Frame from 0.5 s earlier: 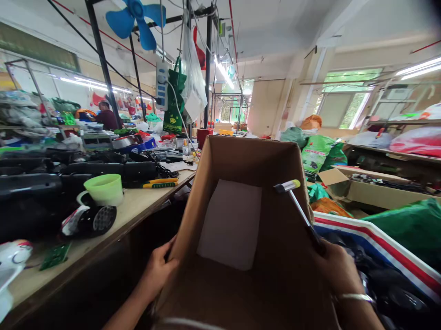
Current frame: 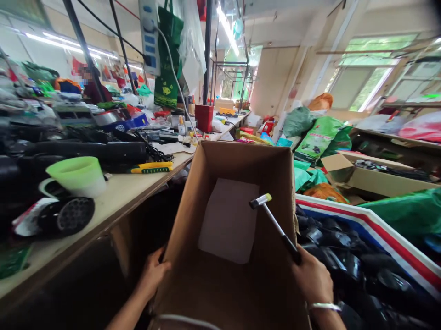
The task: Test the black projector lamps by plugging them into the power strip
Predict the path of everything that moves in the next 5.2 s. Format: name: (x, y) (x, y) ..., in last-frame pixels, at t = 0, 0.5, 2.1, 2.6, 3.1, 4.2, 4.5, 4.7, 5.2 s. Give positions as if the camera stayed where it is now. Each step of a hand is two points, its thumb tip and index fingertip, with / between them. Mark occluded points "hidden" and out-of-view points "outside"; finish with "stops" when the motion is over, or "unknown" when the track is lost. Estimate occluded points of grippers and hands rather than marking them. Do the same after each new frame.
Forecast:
open cardboard box: (234, 234) (245, 240) (248, 247) stops
small black-handled hammer: (277, 226) (299, 243) outside stops
black projector lamp: hidden hidden hidden (318, 301) outside hidden hidden outside outside
left hand: (170, 267)/(176, 246) (177, 278)/(166, 253) unknown
right hand: (291, 255)/(291, 248) (314, 281)/(314, 272) unknown

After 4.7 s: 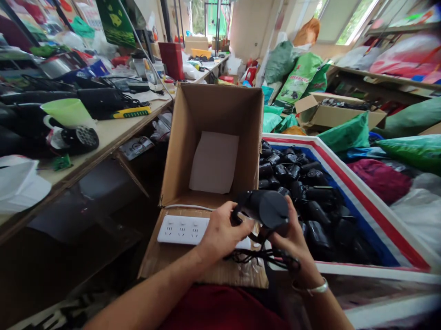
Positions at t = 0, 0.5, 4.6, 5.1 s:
black projector lamp: (266, 212) (251, 194) (203, 184) (204, 185)
left hand: (253, 221)/(247, 214) (240, 208)/(232, 202) (194, 195)/(189, 186) (194, 197)/(189, 187)
right hand: (265, 229)/(282, 198) (221, 252)/(222, 256) unknown

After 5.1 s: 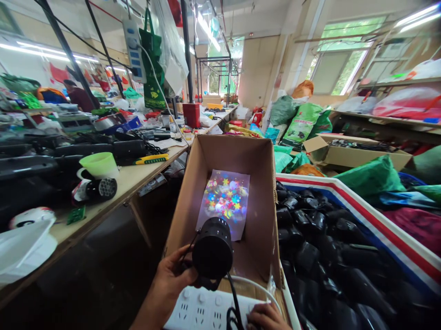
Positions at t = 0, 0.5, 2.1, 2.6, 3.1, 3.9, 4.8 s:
black projector lamp: (213, 247) (224, 253) hidden hidden hidden hidden hidden
black projector lamp: hidden hidden outside outside outside (296, 303) (247, 255)
left hand: (201, 267)/(196, 247) (211, 274)/(208, 257) outside/(283, 319) outside/(280, 327) unknown

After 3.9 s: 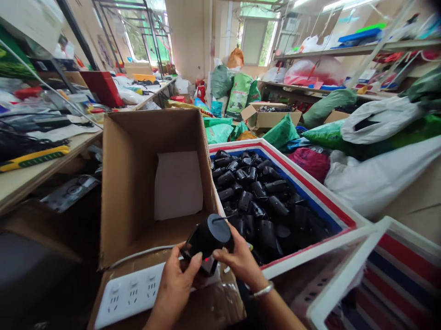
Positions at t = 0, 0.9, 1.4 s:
black projector lamp: (210, 237) (164, 221) (140, 224)
left hand: (202, 252)/(192, 247) (138, 249)/(134, 238) (114, 256)/(114, 243)
right hand: (216, 251)/(223, 232) (231, 225)/(233, 231) (199, 259)/(204, 253)

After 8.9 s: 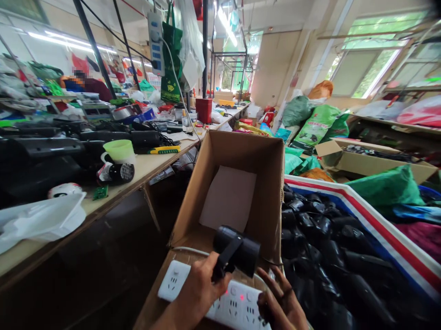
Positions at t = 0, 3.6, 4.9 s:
black projector lamp: hidden outside (300, 286)
left hand: (228, 273)/(225, 274) (335, 329)/(305, 292) (294, 287)/(279, 272)
right hand: (268, 290)/(273, 263) outside outside/(361, 320)

